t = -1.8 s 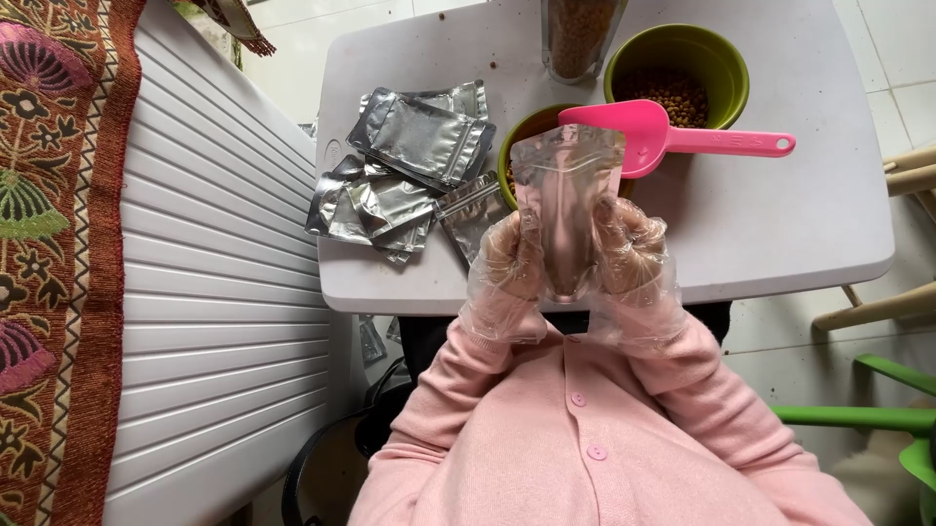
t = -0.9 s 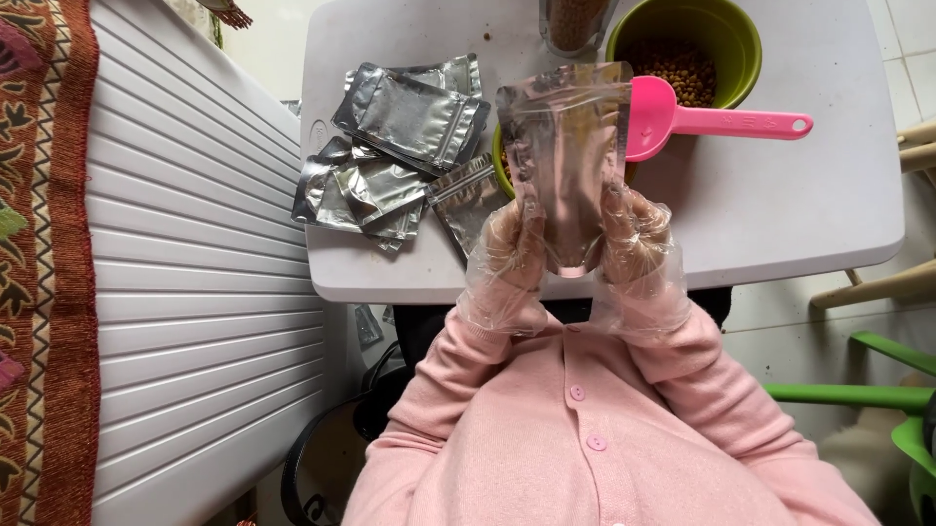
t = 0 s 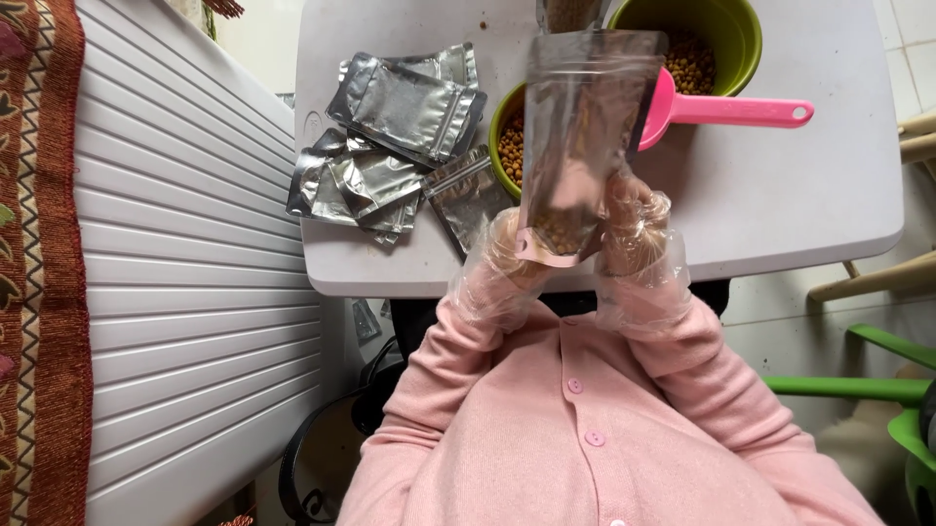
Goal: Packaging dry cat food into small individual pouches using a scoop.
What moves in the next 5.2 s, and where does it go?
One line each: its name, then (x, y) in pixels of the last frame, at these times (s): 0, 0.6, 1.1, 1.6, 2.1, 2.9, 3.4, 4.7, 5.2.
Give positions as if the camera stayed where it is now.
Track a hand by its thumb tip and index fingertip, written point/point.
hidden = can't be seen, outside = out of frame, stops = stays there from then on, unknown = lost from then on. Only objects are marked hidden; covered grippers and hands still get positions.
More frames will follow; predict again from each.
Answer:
silver zip pouch with clear front: (582, 143) (511, 118) (468, 127) (500, 138) (477, 127) (464, 167) (452, 170) (482, 228) (504, 266)
left hand: (578, 244)/(576, 216) (539, 218)/(568, 189) (509, 241)/(518, 216) (503, 266)/(504, 244) (544, 239)/(544, 223) (542, 239)/(535, 224) (547, 235)/(538, 214) (577, 229)/(560, 193) (544, 222)/(539, 200)
right hand: (619, 178)/(611, 163) (602, 186)/(595, 181) (550, 199)/(545, 209) (574, 192)/(570, 205) (575, 192)/(571, 197) (566, 206)/(575, 198) (541, 213)/(553, 190) (563, 190)/(588, 188) (562, 200)/(585, 192)

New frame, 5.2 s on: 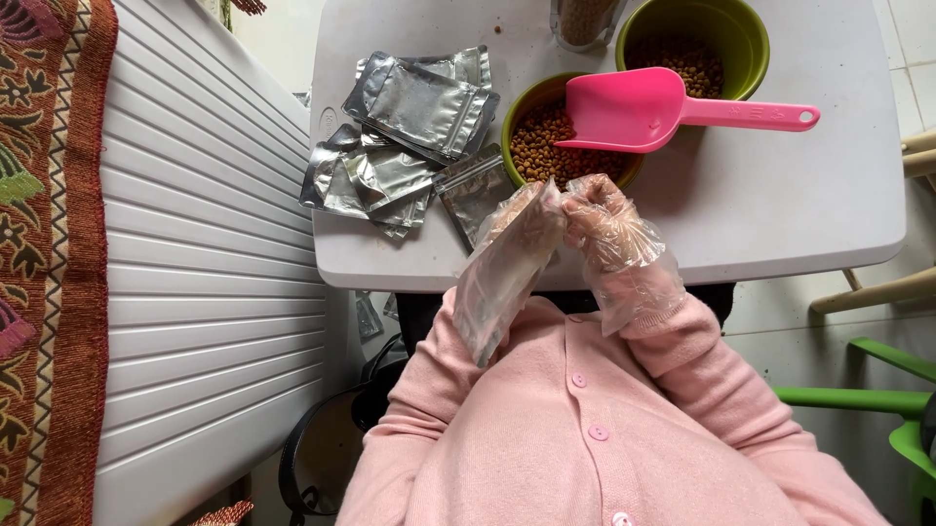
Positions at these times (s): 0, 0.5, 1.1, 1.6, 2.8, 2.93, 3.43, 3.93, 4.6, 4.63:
silver zip pouch with clear front: (506, 267) (530, 230) (542, 183) (475, 226) (512, 125) (506, 128) (522, 130) (522, 138) stops
pink plastic scoop: (655, 110) (655, 110) (655, 110) (655, 110) (635, 129) (623, 132) (722, 138) (724, 209) (720, 181) (720, 175)
left hand: (547, 226)/(543, 204) (542, 215)/(539, 188) (517, 234)/(492, 133) (515, 251)/(467, 146) (536, 149)/(520, 101) (533, 144)/(518, 99) (544, 150)/(523, 107) (549, 166)/(524, 116) stops
right hand: (565, 204)/(588, 197) (571, 199)/(594, 208) (610, 133)/(604, 142) (550, 222)/(552, 221) (735, 74)/(715, 93) (722, 73)/(695, 102) (842, 66)/(806, 107) (833, 141)/(827, 133) (852, 97)/(819, 114) (849, 96)/(825, 108)

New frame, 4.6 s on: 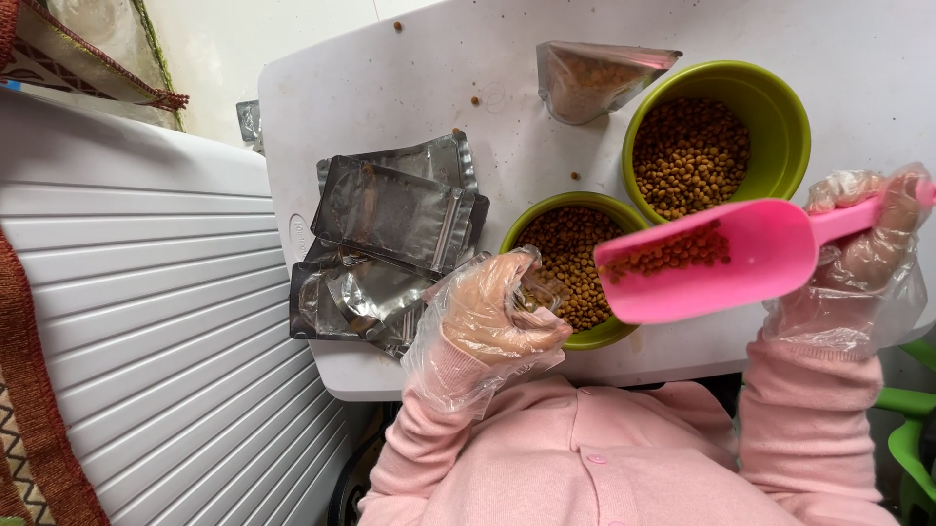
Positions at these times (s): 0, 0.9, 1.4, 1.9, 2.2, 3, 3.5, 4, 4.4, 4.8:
pink plastic scoop: (749, 256) (747, 244) (750, 257) (754, 263) (749, 249) (740, 259) (737, 237) (734, 247) (716, 234) (730, 249)
left hand: (569, 338)/(532, 260) (568, 343)/(535, 265) (563, 326)/(536, 282) (558, 321)/(533, 288) (563, 339)/(537, 297) (562, 323)/(523, 299) (564, 323)/(525, 290) (566, 313)/(515, 291) (573, 300)/(526, 288) (571, 302)/(524, 294)
right hand: (910, 183)/(878, 184) (914, 204)/(889, 194) (909, 264)/(901, 218) (932, 183)/(925, 187) (869, 205)/(862, 206) (900, 184)/(893, 178) (887, 224)/(873, 208) (928, 173)/(886, 179) (910, 186)/(870, 200) outside/(902, 213)

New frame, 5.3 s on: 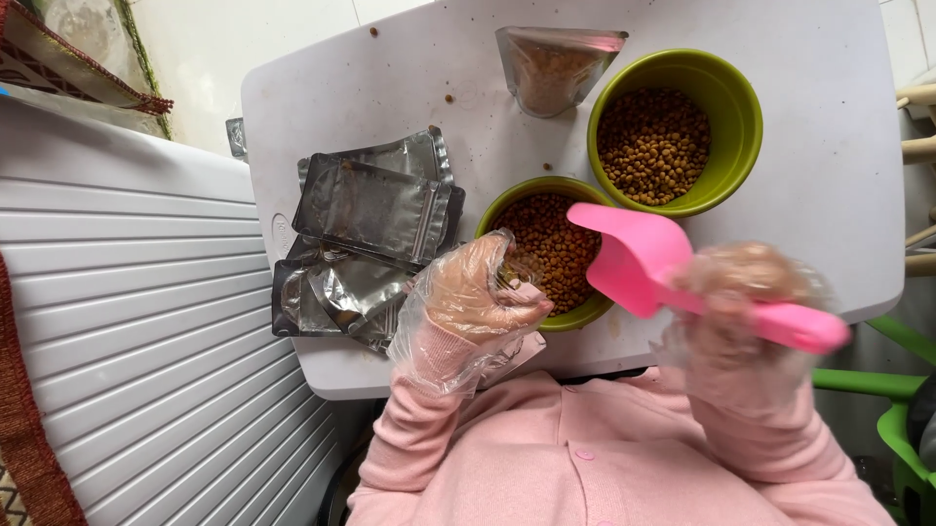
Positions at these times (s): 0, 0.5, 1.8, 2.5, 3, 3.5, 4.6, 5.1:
silver zip pouch with clear front: (516, 279) (517, 271) (498, 296) (503, 305) (499, 309) (501, 310) (497, 305) (490, 305)
pink plastic scoop: (648, 263) (597, 213) (607, 273) (570, 276) (608, 267) (597, 242) (584, 253) (635, 256)
left hand: (551, 294)/(505, 273) (548, 307)/(510, 252) (539, 322)/(505, 263) (550, 330)/(516, 277) (533, 328)/(506, 274) (541, 331)/(513, 278) (539, 320)/(489, 279) (525, 313)/(485, 270)
right hand: (707, 286)/(703, 275) (749, 211)/(684, 263) (649, 237)/(674, 274) (635, 205)/(644, 256) (661, 218)/(690, 244) (669, 110)/(688, 170) (656, 189)/(664, 218) (766, 210)/(755, 268)

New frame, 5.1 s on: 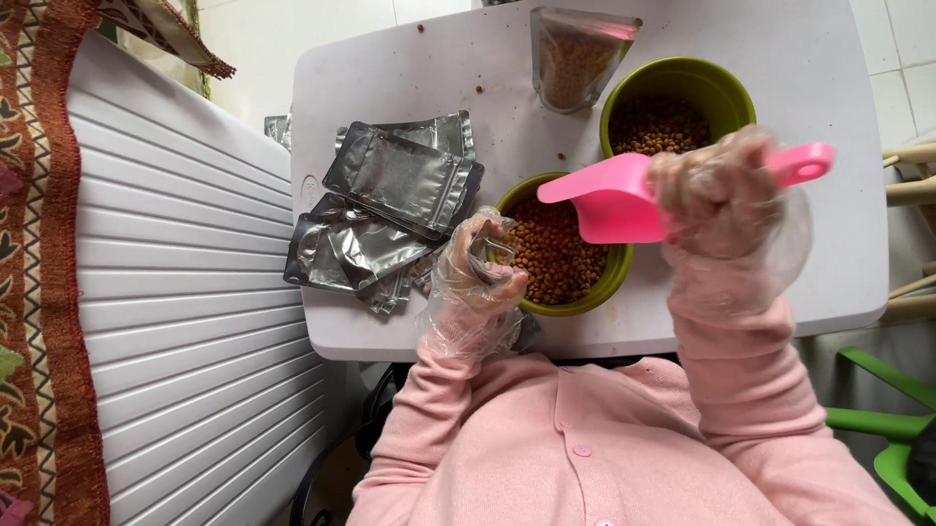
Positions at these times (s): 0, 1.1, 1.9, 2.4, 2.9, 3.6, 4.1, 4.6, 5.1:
pink plastic scoop: (629, 197) (609, 208) (593, 166) (617, 205) (569, 164) (604, 216) (614, 216) (652, 200) (572, 208)
right hand: (741, 143)/(733, 213) (701, 141)/(694, 181) (655, 164)/(674, 225) (706, 208)/(723, 228) (636, 148)/(628, 202) (704, 130)/(690, 162) (731, 122)/(705, 173) (805, 153)/(797, 209) (658, 208)/(675, 241)

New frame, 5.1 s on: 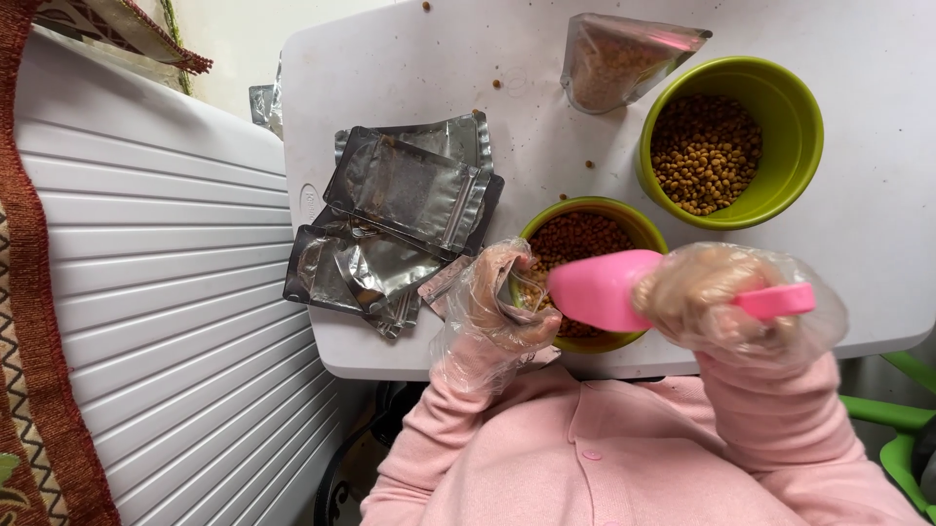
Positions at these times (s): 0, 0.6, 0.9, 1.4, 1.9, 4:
pink plastic scoop: (617, 289) (604, 241) (639, 254) (644, 264) (634, 279) (653, 258)
right hand: (730, 321)/(738, 336) (584, 269)/(649, 289) (751, 189)/(733, 201) (759, 164)/(741, 209) (780, 215)/(736, 267) (725, 138)/(737, 205)

